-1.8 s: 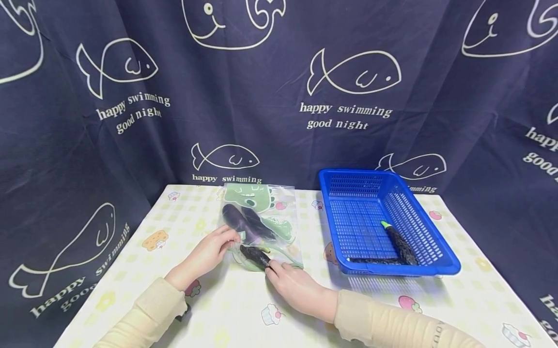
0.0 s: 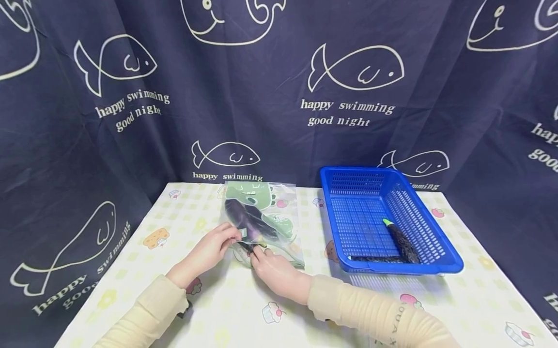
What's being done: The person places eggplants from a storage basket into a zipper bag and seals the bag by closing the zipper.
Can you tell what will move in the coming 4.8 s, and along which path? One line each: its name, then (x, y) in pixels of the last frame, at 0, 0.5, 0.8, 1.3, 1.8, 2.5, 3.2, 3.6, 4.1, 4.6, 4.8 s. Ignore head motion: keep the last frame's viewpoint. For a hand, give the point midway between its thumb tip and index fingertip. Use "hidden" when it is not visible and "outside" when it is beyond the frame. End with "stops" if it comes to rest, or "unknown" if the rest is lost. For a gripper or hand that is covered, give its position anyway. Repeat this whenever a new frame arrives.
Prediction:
dark eggplant with green stem: (250, 250) (251, 250) (252, 250) (251, 248) (247, 245) (241, 237) (239, 231) stops
right hand: (261, 260) (267, 266) (268, 265) (268, 263) (262, 258) (257, 254) (253, 254) (257, 258) (263, 265) (272, 269) (277, 262)

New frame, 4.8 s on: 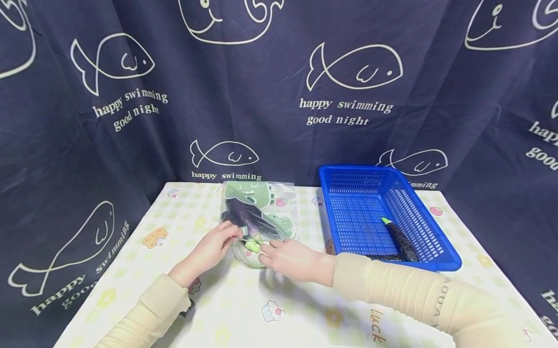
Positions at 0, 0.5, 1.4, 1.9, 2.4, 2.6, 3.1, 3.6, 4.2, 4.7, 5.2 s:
right hand: (276, 261) (292, 246) (322, 222) (337, 213) (353, 205) (358, 203) (367, 201) (381, 206) (393, 222) (399, 230) (407, 236)

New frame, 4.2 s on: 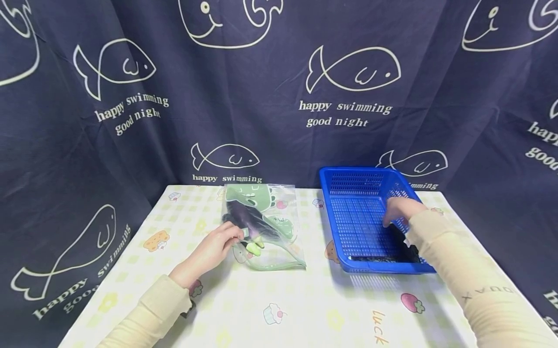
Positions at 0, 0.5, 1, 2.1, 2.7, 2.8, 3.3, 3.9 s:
dark eggplant with green stem: (401, 242) (401, 242) (402, 241) (393, 238) (389, 235) (387, 234) (386, 233) (384, 228)
right hand: (394, 223) (400, 231) (408, 236) (399, 238) (388, 233) (386, 232) (383, 228) (381, 223)

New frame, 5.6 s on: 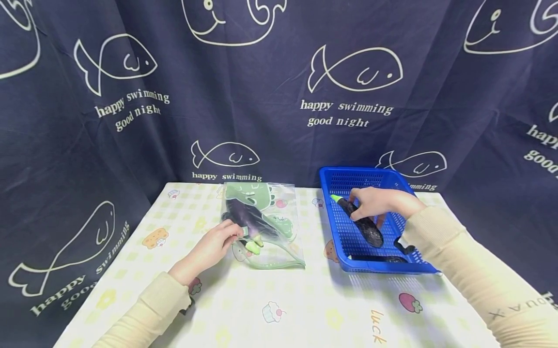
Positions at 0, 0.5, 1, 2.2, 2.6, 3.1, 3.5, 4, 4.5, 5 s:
dark eggplant with green stem: (360, 220) (347, 220) (333, 227) (300, 252) (292, 257) (285, 263) (280, 267) (272, 272) (266, 269) (265, 267)
right hand: (355, 212) (342, 212) (327, 219) (296, 245) (288, 249) (281, 256) (277, 261) (267, 264) (260, 261) (260, 257)

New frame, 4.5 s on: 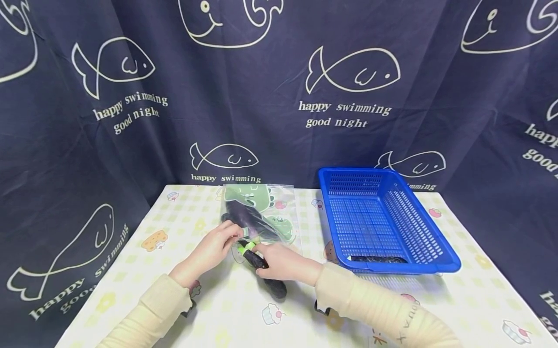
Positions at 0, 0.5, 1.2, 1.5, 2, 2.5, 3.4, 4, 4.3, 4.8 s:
dark eggplant with green stem: (265, 271) (264, 268) (264, 268) (264, 269) (264, 267) (264, 266) (254, 255) (248, 248) stops
right hand: (259, 262) (259, 259) (263, 267) (268, 274) (274, 281) (276, 279) (267, 272) (259, 265) (257, 262) (260, 267)

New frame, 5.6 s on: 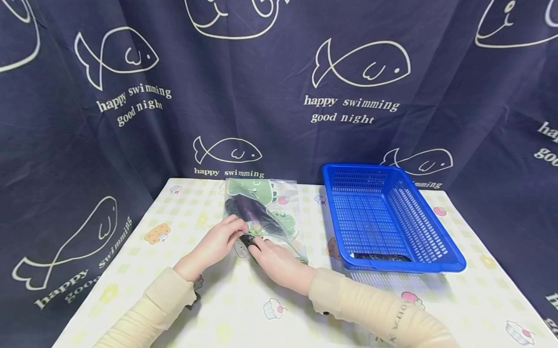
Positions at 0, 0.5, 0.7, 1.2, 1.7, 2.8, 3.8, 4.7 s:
dark eggplant with green stem: (246, 238) (244, 233) (244, 231) (243, 227) stops
left hand: (249, 233) (250, 232) (250, 232) (249, 232) (249, 232) (234, 248) (216, 250) (216, 249)
right hand: (261, 256) (258, 249) (257, 246) (256, 243) (260, 256) (260, 243) (231, 254) (219, 249)

